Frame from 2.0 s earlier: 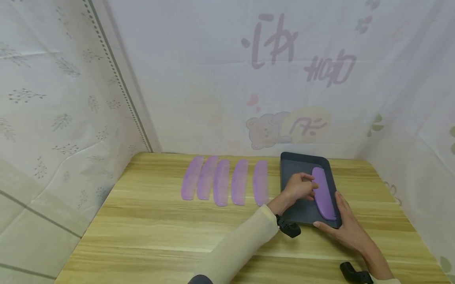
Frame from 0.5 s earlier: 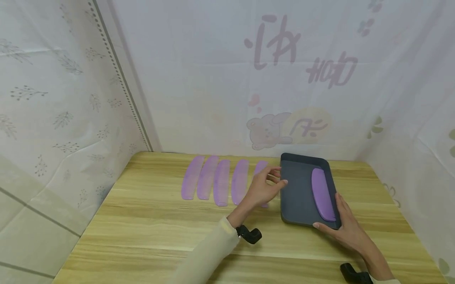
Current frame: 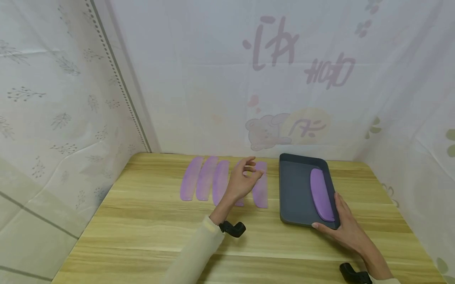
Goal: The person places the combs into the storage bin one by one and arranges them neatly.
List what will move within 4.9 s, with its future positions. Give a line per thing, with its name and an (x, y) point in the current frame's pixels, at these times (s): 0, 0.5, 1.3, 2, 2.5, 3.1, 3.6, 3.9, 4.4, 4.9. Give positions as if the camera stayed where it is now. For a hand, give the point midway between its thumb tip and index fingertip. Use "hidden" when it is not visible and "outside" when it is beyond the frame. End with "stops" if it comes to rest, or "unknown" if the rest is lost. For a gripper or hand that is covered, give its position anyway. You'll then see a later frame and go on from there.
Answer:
left hand: (255, 165) (236, 162) (213, 161) (195, 160) (184, 161) (185, 170) (185, 175) (184, 175) (183, 174) (180, 175)

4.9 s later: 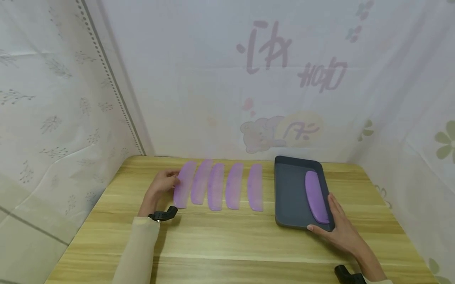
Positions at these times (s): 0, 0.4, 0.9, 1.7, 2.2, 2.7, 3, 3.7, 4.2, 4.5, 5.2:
purple plastic comb: (183, 185) (182, 184) (186, 183) (202, 184) (213, 185) (226, 187) (233, 187) (246, 187) (256, 189) (264, 189) (278, 189)
left hand: (174, 178) (170, 177) (173, 177) (189, 178) (200, 179) (215, 180) (222, 180) (236, 179) (246, 180) (254, 180) (268, 180)

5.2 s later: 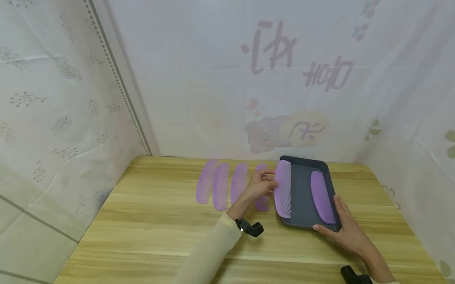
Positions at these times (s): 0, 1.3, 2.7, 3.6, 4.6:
purple plastic comb: (283, 189) (300, 190) (303, 197) stops
left hand: (273, 180) (292, 180) (300, 180) (281, 182) (250, 169)

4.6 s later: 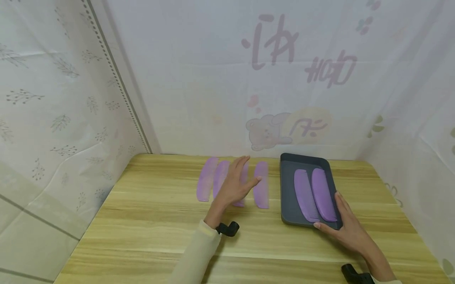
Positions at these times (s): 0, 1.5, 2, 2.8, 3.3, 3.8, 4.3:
left hand: (250, 167) (206, 162) (199, 169) (200, 174) (195, 173) (193, 173) (196, 169)

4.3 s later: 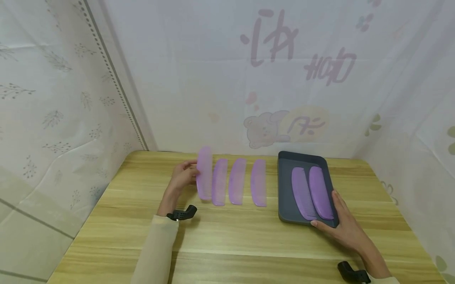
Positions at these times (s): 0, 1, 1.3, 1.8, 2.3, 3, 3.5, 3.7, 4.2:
purple plastic comb: (205, 174) (219, 177) (225, 178) (234, 179) (245, 181) (261, 183) (271, 183) (275, 183) (280, 183)
left hand: (193, 167) (209, 171) (214, 171) (223, 173) (235, 174) (251, 174) (261, 175) (265, 174) (271, 174)

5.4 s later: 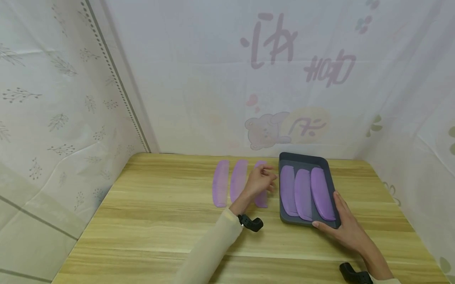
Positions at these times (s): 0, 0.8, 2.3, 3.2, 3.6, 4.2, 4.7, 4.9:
left hand: (270, 172) (261, 168) (223, 162) (214, 176) (213, 179) stops

